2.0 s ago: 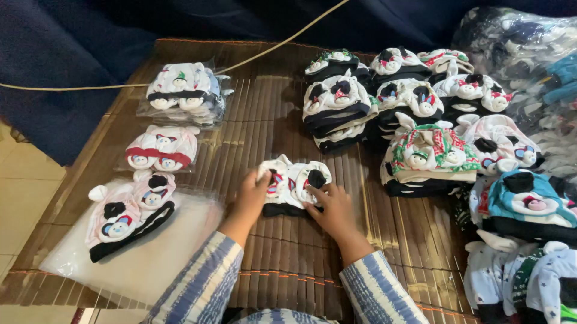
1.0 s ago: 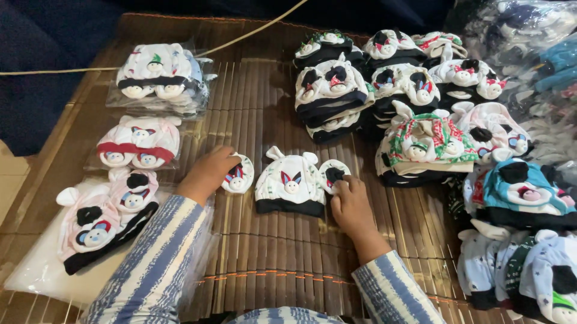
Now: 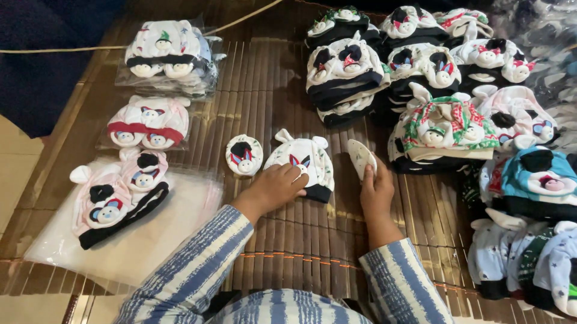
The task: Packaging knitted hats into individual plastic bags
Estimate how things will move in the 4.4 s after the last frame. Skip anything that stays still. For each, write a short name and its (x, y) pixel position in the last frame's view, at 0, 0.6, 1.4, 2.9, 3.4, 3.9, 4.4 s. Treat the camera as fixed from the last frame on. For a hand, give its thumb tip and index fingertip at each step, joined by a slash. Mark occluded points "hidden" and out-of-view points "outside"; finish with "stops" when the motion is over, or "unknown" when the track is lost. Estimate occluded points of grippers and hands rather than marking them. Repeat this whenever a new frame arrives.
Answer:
white baby hat with black brim: (302, 167) (304, 165) (307, 160) (307, 167) (312, 159) (297, 162) (304, 159)
white baby bootie with animal face: (362, 158) (364, 158) hidden (322, 190) stops
white baby bootie with animal face: (243, 155) (243, 155) (243, 155) (243, 158) (253, 142) (350, 169) (351, 172)
left hand: (307, 188)/(304, 175) (297, 168)/(301, 160) (310, 169)/(313, 166) (296, 180)/(295, 173) (295, 187)/(295, 179) (292, 182)/(291, 179) (294, 173)/(288, 169)
right hand: (367, 166)/(372, 155) (372, 164)/(379, 153) (308, 193)/(304, 185) (268, 181)/(256, 159) (259, 152)/(254, 139) (363, 175)/(365, 160) (355, 184)/(363, 168)

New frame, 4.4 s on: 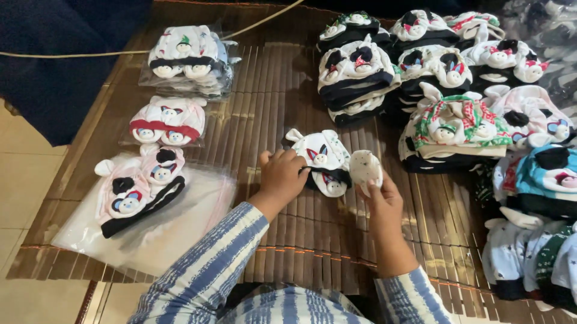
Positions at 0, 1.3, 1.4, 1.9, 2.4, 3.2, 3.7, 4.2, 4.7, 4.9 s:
white baby hat with black brim: (320, 156) (320, 150) (320, 151) (319, 153) (316, 158) (319, 162) (319, 158) (318, 164) (314, 166) (314, 166)
white baby bootie with animal face: (332, 184) (332, 184) (332, 184) (332, 184) (329, 190) (332, 194) stops
white baby bootie with animal face: (365, 170) hidden hidden hidden (304, 188) (304, 192) stops
clear plastic bag: hidden hidden hidden hidden hidden hidden hidden hidden (181, 221) (194, 225)
left hand: (309, 171)/(303, 167) (296, 168)/(296, 165) (295, 169)/(296, 165) (293, 171)/(295, 167) (286, 183)/(292, 172) (288, 185)/(293, 181) (317, 163)/(314, 142) (317, 167)/(312, 144) (290, 181)/(284, 155) (227, 188)/(229, 171)
right hand: (369, 181)/(377, 166) (299, 187)/(297, 172) (297, 191)/(296, 179) (292, 200)/(299, 188) (339, 187)/(337, 175) (352, 196)/(349, 187) (323, 164)/(322, 144) (324, 167)/(324, 149) (324, 184)/(332, 156) (257, 225)/(255, 207)

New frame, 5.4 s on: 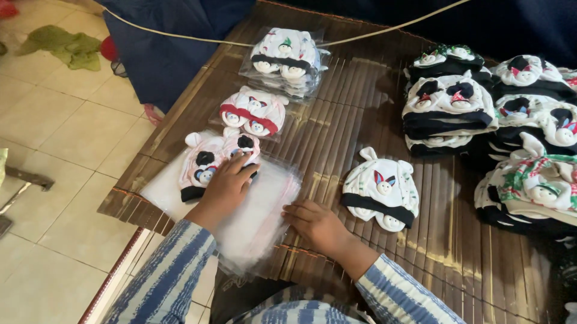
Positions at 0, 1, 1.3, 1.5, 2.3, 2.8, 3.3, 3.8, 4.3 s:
white baby hat with black brim: (381, 187) (381, 187) (381, 187) (383, 181) (411, 197) (412, 195) (411, 192) (409, 175) (413, 179)
white baby bootie with animal face: (390, 221) (390, 221) (390, 221) (387, 216) (419, 233) (417, 232) hidden hidden hidden
white baby bootie with animal face: (362, 212) (362, 212) (362, 212) (358, 207) (386, 226) (387, 225) (391, 226) hidden hidden
clear plastic bag: (252, 216) (307, 206) (317, 195) (321, 192) (348, 187) (397, 172) (397, 172) (397, 172) (375, 168)
left hand: (248, 182)/(260, 167) (308, 197)/(318, 176) (299, 205)/(306, 183) (295, 203)/(307, 185) (348, 201)/(349, 183) (381, 198)/(363, 177) (382, 202)/(360, 170) (380, 195)/(378, 176) (370, 212)/(382, 195)
right hand: (288, 222)/(284, 218) (355, 227)/(347, 210) (407, 201)/(421, 210) (395, 198)/(409, 209) (424, 204)/(438, 207) (401, 209)/(429, 207) (406, 208)/(425, 198) (385, 200)/(393, 182) (387, 207)/(391, 189)

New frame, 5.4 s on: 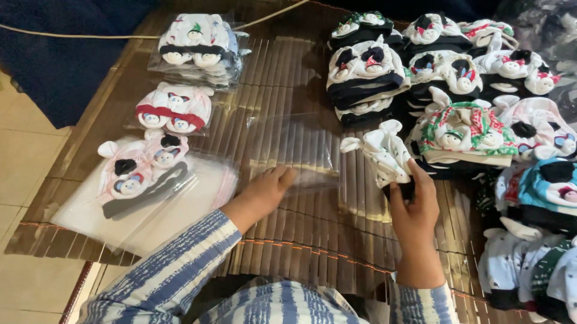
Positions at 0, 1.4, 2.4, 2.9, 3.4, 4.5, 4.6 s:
white baby hat with black brim: (387, 159) (344, 195) (325, 168) (318, 173) (325, 177) (312, 151) (312, 151)
clear plastic bag: (293, 153) (312, 149) (298, 172) (280, 168) (295, 173) (314, 158) (314, 159)
left hand: (283, 185)/(284, 180) (318, 185)/(321, 157) (349, 225)/(355, 211) (330, 215)/(333, 195) (340, 226)/(345, 210) (330, 230)/(335, 214) (331, 233)/(335, 221)
right hand: (394, 185)/(410, 163) (346, 218)/(361, 195) (324, 194)/(345, 176) (327, 207)/(333, 179) (325, 214)/(321, 192) (305, 193)/(301, 169) (307, 197)/(302, 171)

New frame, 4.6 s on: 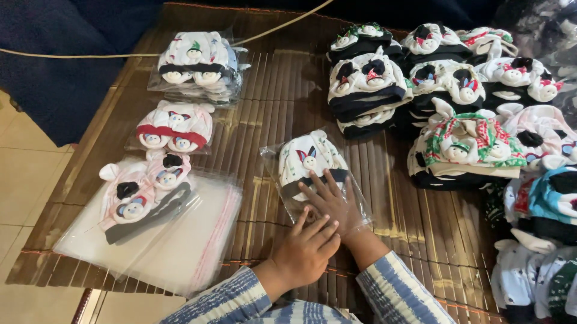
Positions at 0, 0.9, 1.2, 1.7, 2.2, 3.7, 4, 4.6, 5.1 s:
white baby hat with black brim: (311, 164) (307, 162) (312, 167) (314, 166) (314, 170) (313, 174) (312, 174) (319, 168) (317, 179)
white baby bootie with animal face: hidden (327, 186) (327, 198) (329, 201) (330, 203) (325, 204) (324, 205) (336, 187) (331, 210)
white baby bootie with animal face: hidden (301, 191) (298, 197) (305, 200) (307, 203) (298, 199) (297, 200) (304, 181) (303, 207)
clear plastic bag: (316, 184) (312, 193) (313, 197) (313, 198) (313, 201) (314, 199) (312, 200) (319, 178) (317, 186)
left hand: (332, 249)/(336, 237) (269, 169)/(260, 153) (270, 168)/(271, 153) (311, 162)/(305, 141) (311, 169)/(307, 144) (272, 206)/(271, 197) (274, 210)/(269, 197) (274, 186)/(274, 162) (269, 212)/(276, 193)
right hand: (307, 210)/(301, 184) (356, 197)/(360, 198) (362, 221)/(363, 219) (317, 158)/(316, 140) (316, 166)/(320, 146) (355, 213)/(353, 211) (352, 215)/(351, 212) (367, 200)/(367, 194) (358, 226)/(358, 218)

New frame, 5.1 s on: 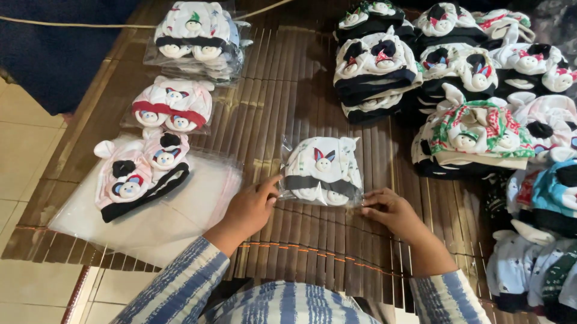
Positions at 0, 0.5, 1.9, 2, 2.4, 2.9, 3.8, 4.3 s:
white baby bootie with animal face: (336, 197) (337, 197) (329, 209) stops
left hand: (273, 199)/(281, 179) (275, 206)/(282, 177) (325, 171)/(328, 147) stops
right hand: (363, 214)/(363, 206) (365, 202)/(368, 205) (328, 169)/(334, 150) stops

